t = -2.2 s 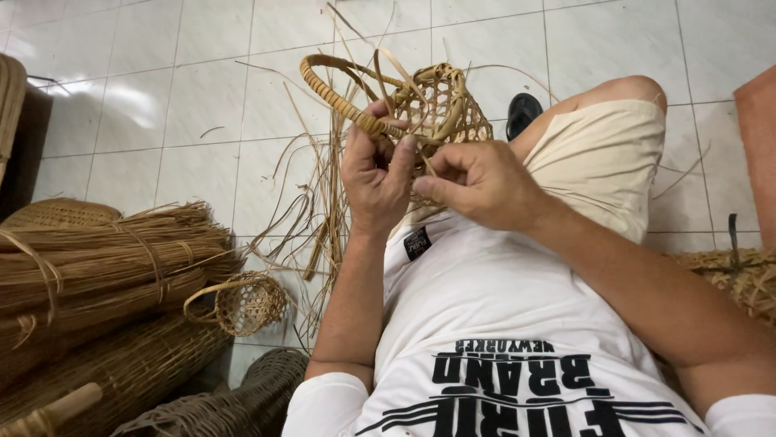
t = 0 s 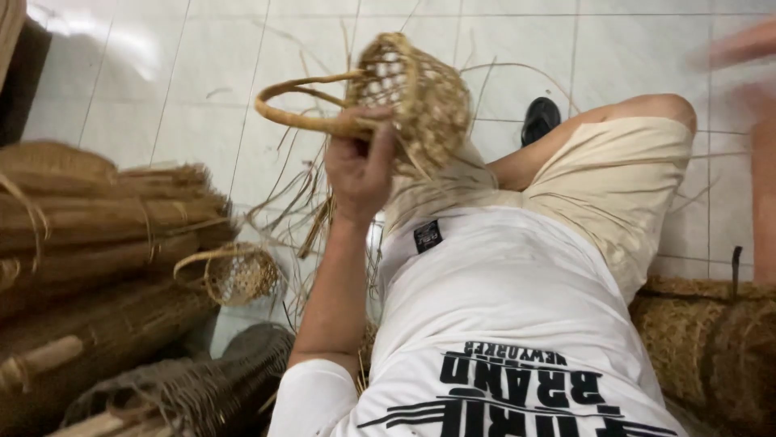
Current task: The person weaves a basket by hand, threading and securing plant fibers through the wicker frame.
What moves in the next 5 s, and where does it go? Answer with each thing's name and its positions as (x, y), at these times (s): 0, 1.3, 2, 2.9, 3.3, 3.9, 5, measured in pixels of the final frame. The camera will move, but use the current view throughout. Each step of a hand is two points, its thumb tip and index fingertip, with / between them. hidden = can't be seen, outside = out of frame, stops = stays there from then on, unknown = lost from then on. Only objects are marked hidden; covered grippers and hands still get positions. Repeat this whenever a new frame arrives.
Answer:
small woven basket with wrapped handle: (403, 107) (502, 172) (503, 175) (473, 205) (463, 187) (476, 168) (519, 166)
long thin rattan weaving strip: (415, 160) (511, 270) (504, 251) (667, 194) (630, 161) (562, 169) (675, 274)
left hand: (385, 126)/(381, 116) (457, 179)/(464, 173) (444, 186)/(456, 189) (547, 131)/(541, 129) (531, 78)/(504, 99) (481, 102)/(464, 109) (431, 60)/(459, 73)
right hand: (623, 114)/(608, 91) (492, 146)/(481, 136) (477, 162)/(466, 149) (481, 173)/(489, 174) (463, 181)/(468, 181) (460, 172)/(469, 162) (590, 131)/(590, 121)

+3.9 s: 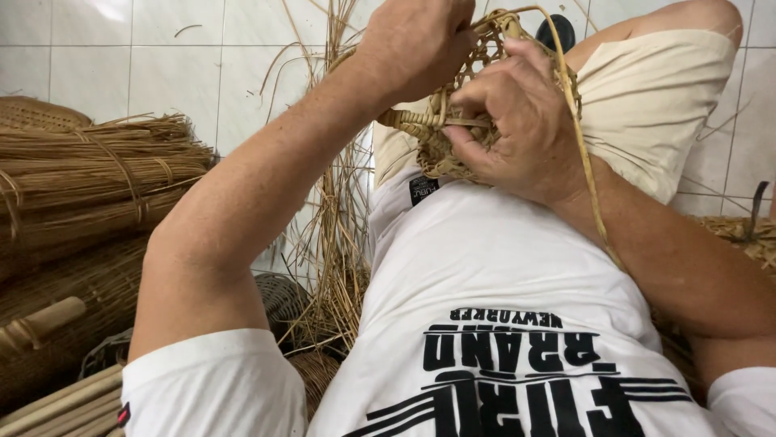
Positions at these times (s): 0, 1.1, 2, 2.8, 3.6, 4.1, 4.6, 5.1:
small woven basket with wrapped handle: (467, 115) (519, 110) (544, 147) (513, 164) (530, 155) (534, 140) (528, 145) (520, 135)
long thin rattan weaving strip: (572, 109) (697, 235) (727, 210) (713, 225) (688, 229) (724, 237) (714, 152) (671, 157)
left hand: (476, 27)/(456, 38) outside outside outside (370, 60)/(440, 32) (360, 65)/outside (519, 120)/(527, 70) (492, 112)/(505, 106)
right hand: (449, 120)/(458, 109) (609, 59)/(611, 46) (660, 48)/(676, 12) (610, 49)/(604, 39) (642, 67)/(636, 35) (659, 56)/(675, 18) (525, 91)/(523, 89) (507, 101)/(505, 90)

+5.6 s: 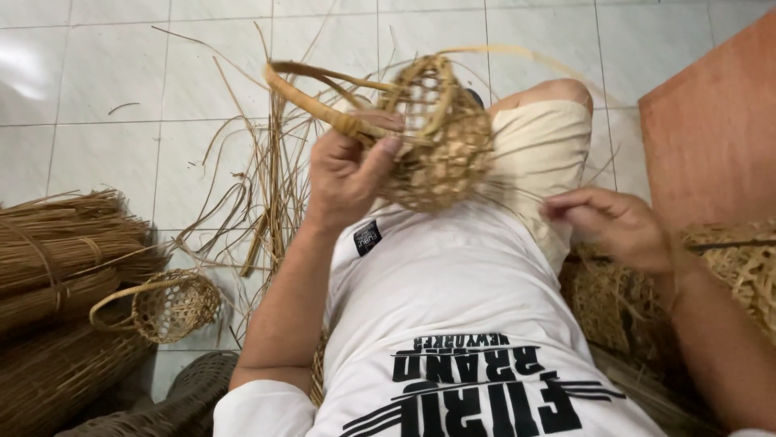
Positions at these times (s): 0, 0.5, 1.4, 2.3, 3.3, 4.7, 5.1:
small woven basket with wrapped handle: (427, 134) (421, 133) (430, 155) (426, 151) (421, 155) (425, 154) (435, 154)
long thin rattan weaving strip: (533, 58) outside (547, 43) (486, 109) (566, 133) (537, 159) (584, 57)
left hand: (393, 139)/(398, 131) (378, 139)/(391, 135) (405, 164)/(403, 151) (414, 176)/(410, 164) (422, 193)/(421, 178) (422, 173)/(419, 162) (436, 177)/(433, 162)
right hand: (572, 217)/(549, 204) outside (418, 124)/(435, 125) (492, 111)/(492, 111) (591, 170)/(584, 169) (557, 232)/(549, 195) (597, 131)/(594, 119)

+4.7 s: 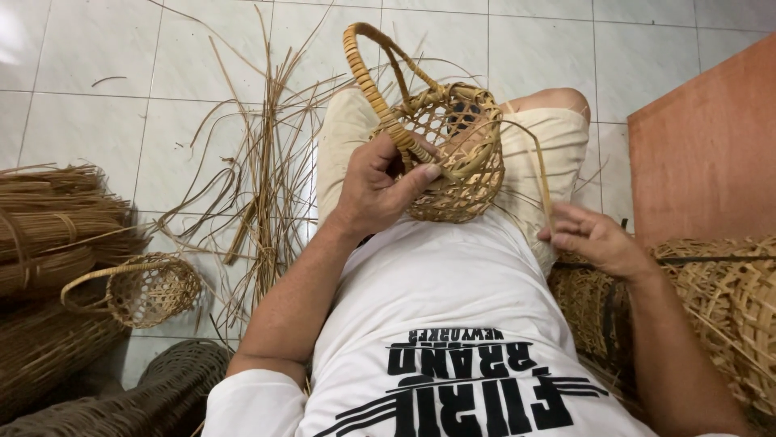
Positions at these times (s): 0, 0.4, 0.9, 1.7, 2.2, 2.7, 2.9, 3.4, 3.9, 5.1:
small woven basket with wrapped handle: (441, 148) (450, 149) (452, 146) (449, 150) (454, 154) (457, 168) (461, 169) (459, 170) (452, 151) (349, 103)
long thin rattan weaving strip: (540, 164) (597, 65) (573, 40) (612, 68) (610, 65) (524, 39) (527, 39) (505, 70) (490, 68) (499, 219)
left hand: (437, 167)/(434, 155) (450, 172)/(448, 157) (435, 168)/(436, 156) (425, 168)/(428, 152) (442, 174)/(442, 158) (448, 170)/(450, 153) (452, 169)/(452, 150) (459, 184)/(449, 175) (443, 172)/(439, 162) (318, 105)/(313, 100)
right hand: (556, 237)/(549, 201) (604, 139)/(602, 127) (624, 92)/(608, 94) (678, 72)/(667, 98) (465, 77)/(450, 94) (417, 132)/(433, 138) (425, 124)/(433, 130) (456, 166)/(463, 182) (491, 167)/(502, 124) (596, 292)/(601, 283)

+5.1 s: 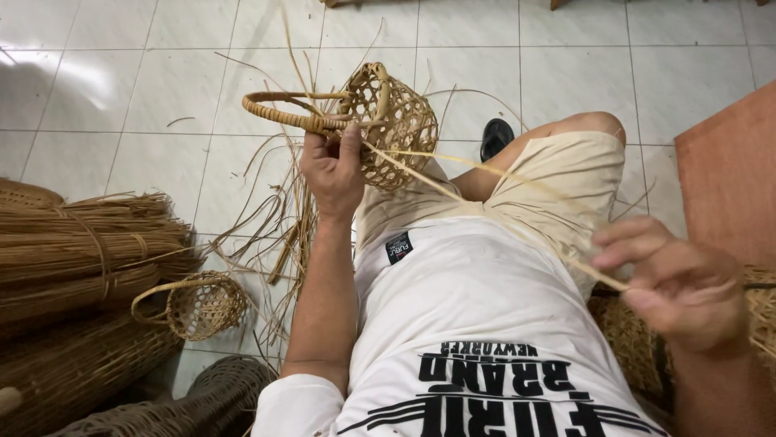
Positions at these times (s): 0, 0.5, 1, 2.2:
small woven basket with wrapped handle: (381, 126) (305, 134) (280, 153) (451, 148)
long thin rattan weaving strip: (521, 228) (377, 189) (300, 167) (574, 168)
left hand: (353, 128)/(349, 125) (273, 113)/(268, 119) (248, 129)/(243, 135) (443, 145)/(443, 129)

